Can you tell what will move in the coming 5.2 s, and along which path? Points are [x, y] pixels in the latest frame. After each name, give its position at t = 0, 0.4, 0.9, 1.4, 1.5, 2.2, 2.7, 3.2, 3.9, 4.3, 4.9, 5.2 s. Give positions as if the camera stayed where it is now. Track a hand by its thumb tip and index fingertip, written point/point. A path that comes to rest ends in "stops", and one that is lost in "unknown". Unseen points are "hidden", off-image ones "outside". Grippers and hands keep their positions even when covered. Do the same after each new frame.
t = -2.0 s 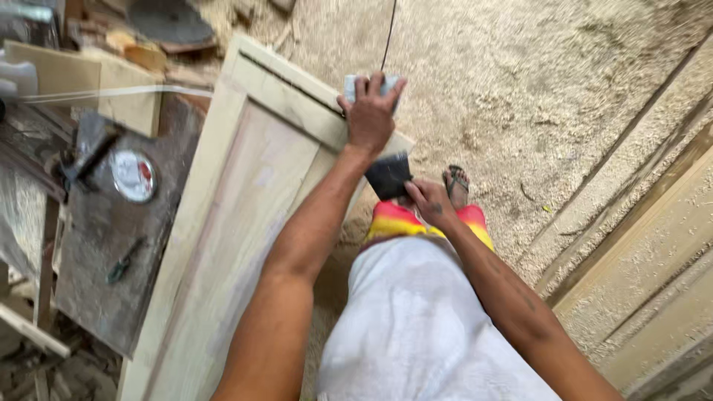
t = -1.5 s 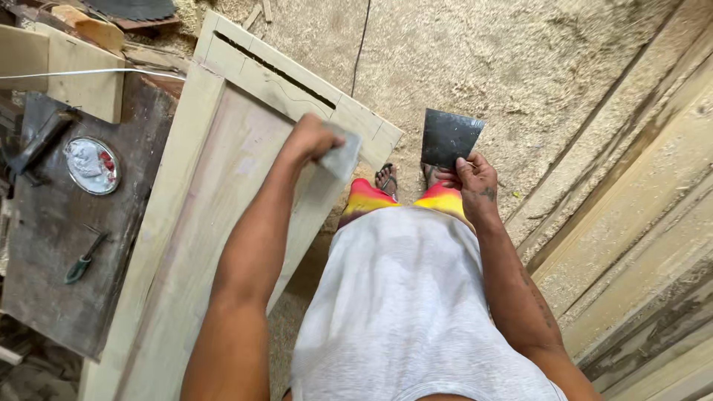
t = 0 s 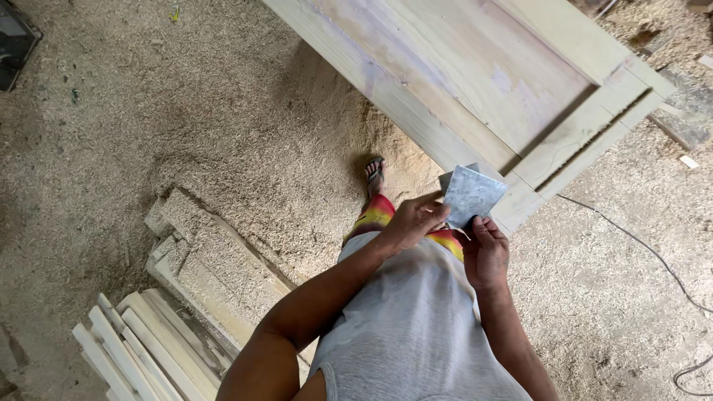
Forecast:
large rectangular metal scraper: [455, 180] [435, 152] [404, 137] [412, 43] [418, 32] [444, 41] [427, 22] [449, 87] [470, 98] [474, 98] [458, 136] [470, 127]
small tapered metal scraper: [474, 197] [450, 160] [409, 158] [406, 68] [408, 60] [266, 16] [311, 20] [345, 9] [397, 1] outside outside outside
left hand: [443, 202]/[444, 198] [428, 165]/[429, 172] [379, 113]/[402, 141] [357, 54]/[359, 62] [367, 55]/[359, 57] [257, 14]/[261, 26] [296, 7]/[302, 22] [344, 6]/[343, 8] [392, 6]/[413, 0] outside outside outside
right hand: [482, 218]/[476, 219] [451, 181]/[446, 180] [420, 160]/[413, 159] [421, 80]/[414, 85] [421, 76]/[414, 82] [440, 64]/[499, 39] [435, 38]/[433, 32] [464, 112]/[466, 95] [469, 106]/[485, 93] [479, 105]/[483, 99] [476, 137]/[478, 132] [479, 127]/[486, 125]

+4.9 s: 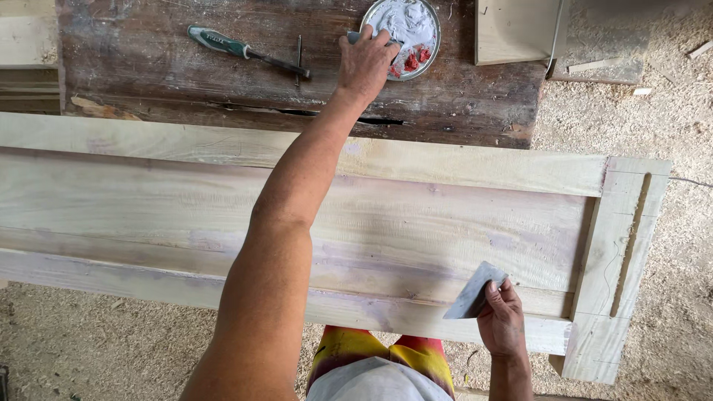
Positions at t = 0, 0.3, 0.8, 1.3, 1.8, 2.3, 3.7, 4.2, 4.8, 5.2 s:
large rectangular metal scraper: [476, 291] [481, 276] [475, 186] [418, 61] [449, 86] [466, 155] [455, 148] [453, 148] [430, 174] [435, 260]
small tapered metal scraper: [370, 42] [376, 43] [374, 28] [361, 8] [358, 99] [360, 82] [349, 77] [354, 78] [398, 180] [393, 262]
left hand: [385, 59]/[396, 48] [386, 59]/[397, 56] [365, 34]/[382, 27] [364, 16]/outside [350, 121]/[373, 104] [359, 96]/[377, 79] [360, 100]/[374, 87] [365, 102]/[379, 89] [378, 206]/[410, 186] [369, 281]/[408, 272]
right hand: [494, 284]/[490, 272] [491, 275]/[492, 261] [492, 183]/[491, 167] [446, 50]/[432, 48] [474, 81]/[454, 72] [493, 151]/[484, 142] [483, 143]/[471, 137] [480, 144]/[469, 139] [456, 163]/[438, 157] [468, 241]/[445, 228]

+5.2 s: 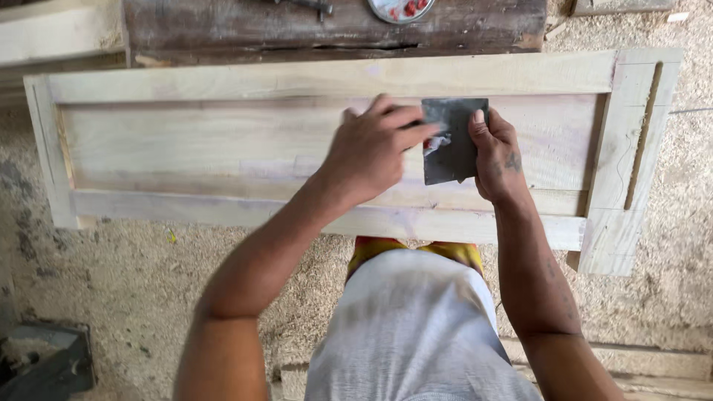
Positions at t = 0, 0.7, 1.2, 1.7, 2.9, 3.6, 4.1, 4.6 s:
large rectangular metal scraper: [455, 139] [459, 149] [425, 184] [417, 178] [393, 182] [387, 171] stops
small tapered metal scraper: [417, 126] [394, 153] [361, 192] [385, 189] [360, 203] [343, 191] [340, 197] [354, 190]
left hand: [398, 147]/[431, 135] [390, 186]/[420, 170] [357, 211]/[385, 188] [380, 219]/[404, 198] [354, 230]/[372, 201] [345, 226]/[362, 194] [346, 218]/[364, 197] [347, 217]/[367, 193]
right hand: [481, 110]/[460, 110] [477, 134]/[467, 129] [440, 159]/[429, 157] [441, 161]/[429, 158] [403, 167]/[395, 170] [400, 158]/[393, 158] [387, 160]/[386, 165] [393, 158]/[391, 163]

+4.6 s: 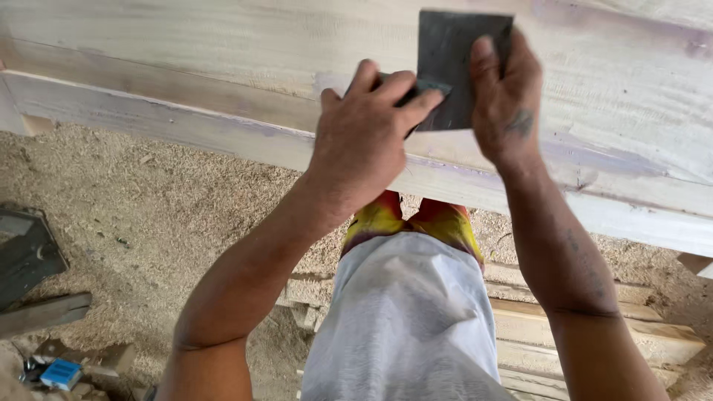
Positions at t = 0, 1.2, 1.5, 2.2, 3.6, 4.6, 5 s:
large rectangular metal scraper: [462, 70] [509, 84] [483, 105] [533, 99] [604, 170] [592, 168] [596, 165]
small tapered metal scraper: [410, 94] [429, 126] [441, 96] [418, 140] [431, 141] [410, 164] [394, 156]
left hand: [392, 135]/[430, 102] [419, 163]/[459, 133] [422, 131]/[462, 98] [405, 172]/[446, 141] [423, 151]/[430, 157] [428, 193]/[438, 169] [412, 183]/[425, 159]
right hand: [491, 46]/[475, 51] [530, 68]/[509, 68] [506, 79]/[493, 79] [554, 77]/[540, 75] [626, 175]/[625, 165] [614, 169]/[605, 163] [618, 166]/[610, 161]

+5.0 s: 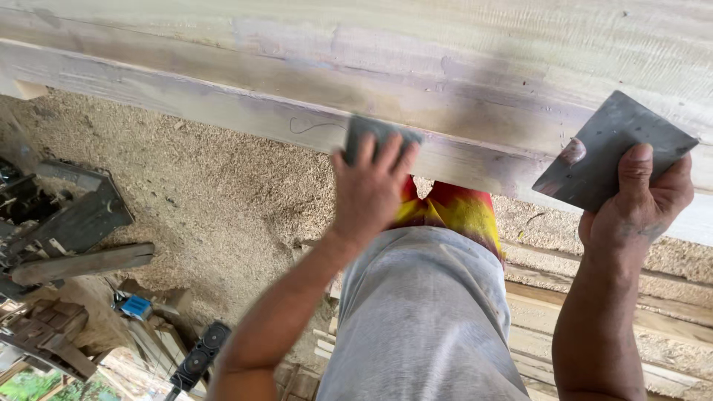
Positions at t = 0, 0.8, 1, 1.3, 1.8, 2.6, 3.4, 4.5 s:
large rectangular metal scraper: [613, 154] [622, 167] [615, 162] [475, 132] [415, 56] [538, 101] [544, 114] [435, 125]
small tapered metal scraper: [382, 140] [358, 84] [330, 83] [399, 148] [342, 100] [404, 137] [400, 138] [366, 176]
left hand: [402, 170]/[414, 144] [368, 144]/[367, 132] [352, 130]/[362, 125] [395, 178]/[424, 155] [348, 141]/[367, 109] [389, 150]/[398, 143] [385, 143]/[396, 141] [370, 209]/[398, 184]
right hand: [638, 157]/[633, 149] [645, 171]/[642, 163] [631, 163]/[625, 163] [492, 120]/[490, 108] [437, 30]/[421, 29] [564, 91]/[557, 90] [568, 100]/[563, 97] [443, 110]/[446, 103]

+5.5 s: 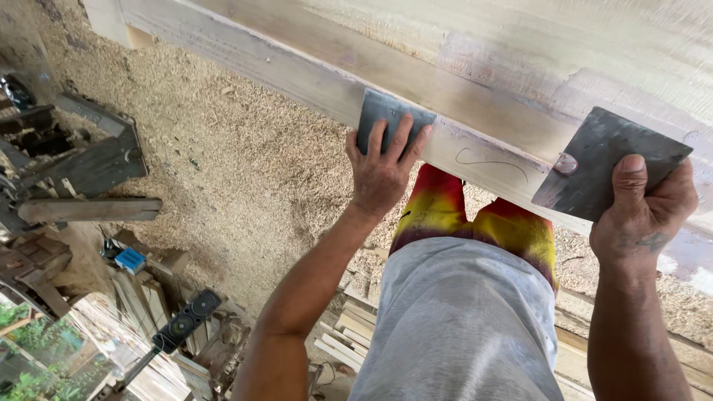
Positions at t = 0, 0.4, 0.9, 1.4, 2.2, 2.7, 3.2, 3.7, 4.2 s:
large rectangular metal scraper: [608, 166] [604, 163] [592, 156] [608, 157] [526, 119] [599, 147] [606, 147] [606, 160] [608, 161]
small tapered metal scraper: [393, 124] [395, 121] [397, 122] [394, 67] [423, 145] [406, 123] [402, 114] [383, 120] [411, 71]
left hand: [410, 151]/[425, 131] [408, 149]/[426, 130] [408, 152]/[428, 128] [395, 117]/[410, 99] [430, 184]/[456, 159] [418, 156]/[435, 136] [409, 143]/[431, 128] [396, 139]/[416, 122] [418, 130]/[428, 118]
right hand: [631, 159]/[632, 150] [628, 158]/[626, 151] [617, 148]/[613, 151] [629, 152]/[626, 149] [549, 106]/[539, 106] [621, 146]/[616, 140] [628, 143]/[622, 137] [633, 150]/[625, 147] [632, 157]/[625, 152]

